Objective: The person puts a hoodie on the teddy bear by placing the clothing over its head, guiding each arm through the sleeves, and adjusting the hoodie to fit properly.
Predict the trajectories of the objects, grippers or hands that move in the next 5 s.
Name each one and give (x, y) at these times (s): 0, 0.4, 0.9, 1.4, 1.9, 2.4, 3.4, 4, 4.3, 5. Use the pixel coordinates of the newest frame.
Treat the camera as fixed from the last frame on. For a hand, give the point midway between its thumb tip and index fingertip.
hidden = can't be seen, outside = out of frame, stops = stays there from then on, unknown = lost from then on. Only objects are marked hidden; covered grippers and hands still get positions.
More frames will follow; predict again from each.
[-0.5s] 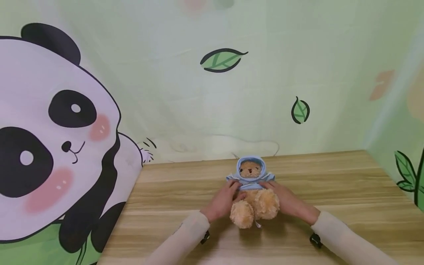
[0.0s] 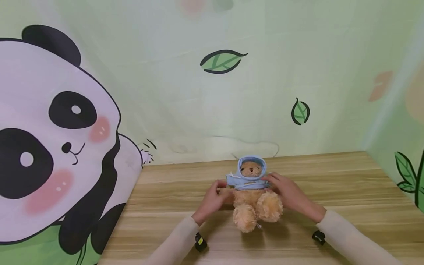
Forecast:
light blue toy hoodie: (250, 183) (249, 183) (249, 174) (252, 165) (248, 157) (251, 166) (253, 167) (253, 166) (253, 166) (250, 171)
left hand: (227, 183) (233, 196) (229, 181) (232, 178) (231, 171) (235, 174) (238, 166) (240, 166) (240, 167) (243, 181)
right hand: (256, 181) (251, 185) (248, 184) (248, 181) (246, 177) (258, 173) (258, 169) (254, 167) (254, 168) (253, 183)

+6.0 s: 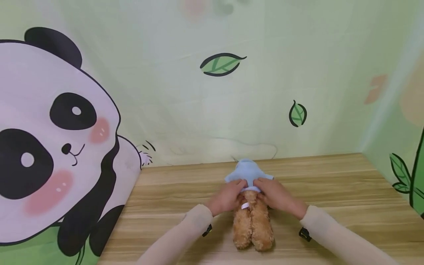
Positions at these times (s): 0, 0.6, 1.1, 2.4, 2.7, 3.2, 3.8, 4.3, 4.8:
light blue toy hoodie: (249, 174) (248, 178) (248, 177) (248, 184) (248, 184) (249, 178) (249, 182) (251, 177) (251, 178)
left hand: (240, 188) (242, 192) (241, 190) (240, 199) (241, 198) (241, 191) (238, 197) (236, 172) (239, 162)
right hand: (251, 188) (250, 191) (250, 186) (251, 197) (251, 198) (251, 191) (256, 196) (252, 168) (248, 162)

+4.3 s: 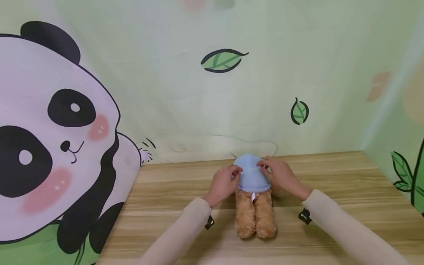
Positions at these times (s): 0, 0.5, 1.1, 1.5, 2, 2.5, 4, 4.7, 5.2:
light blue toy hoodie: (252, 175) (252, 176) (252, 177) (251, 179) (250, 179) (251, 180) (251, 182) stops
left hand: (237, 170) (239, 160) (240, 161) (240, 164) (239, 165) (240, 165) (240, 165) (239, 166) (239, 169)

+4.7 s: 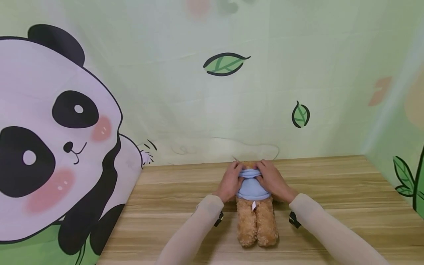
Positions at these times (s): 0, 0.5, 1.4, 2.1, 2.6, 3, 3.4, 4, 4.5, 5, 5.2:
brown teddy bear: (254, 201) (254, 202) (255, 202) (254, 202) (254, 197) (250, 193) (251, 192) stops
light blue toy hoodie: (252, 186) (252, 188) (253, 186) (251, 185) (251, 178) (252, 172) (255, 168) (249, 175) stops
left hand: (240, 169) (240, 171) (238, 175) (234, 180) (229, 174) (233, 176) (238, 172) (242, 182) (239, 183) (235, 181) (239, 182)
right hand: (249, 169) (250, 171) (256, 174) (250, 178) (251, 172) (254, 168) (253, 169) (260, 172) (259, 174) (261, 176) (257, 178)

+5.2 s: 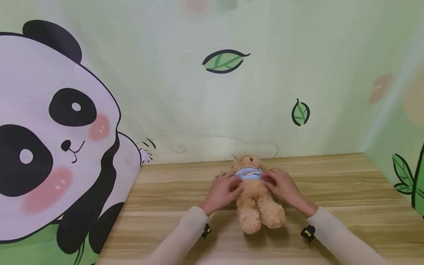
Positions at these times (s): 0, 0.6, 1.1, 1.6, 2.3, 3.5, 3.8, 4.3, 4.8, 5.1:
light blue toy hoodie: (250, 174) (251, 176) (249, 179) (249, 180) (254, 183) (255, 183) (257, 184) (256, 181) stops
left hand: (239, 180) (240, 181) (239, 184) (241, 184) (247, 187) (250, 186) stops
right hand: (256, 176) (255, 179) (252, 182) (252, 183) (254, 186) (256, 188) (257, 187) (256, 188) (256, 184) (255, 183)

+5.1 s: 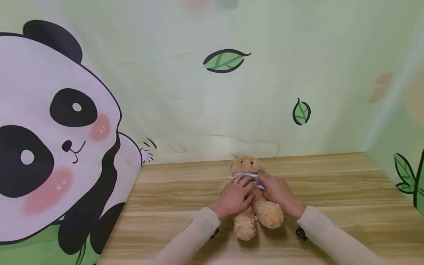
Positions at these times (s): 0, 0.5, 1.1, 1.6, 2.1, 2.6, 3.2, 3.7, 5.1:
light blue toy hoodie: (255, 180) (257, 180) (258, 181) (256, 181) (256, 181) (261, 182) stops
right hand: (256, 182) (259, 184) (261, 183) (260, 181) (260, 183) (262, 183) (268, 179) (265, 176) (265, 177)

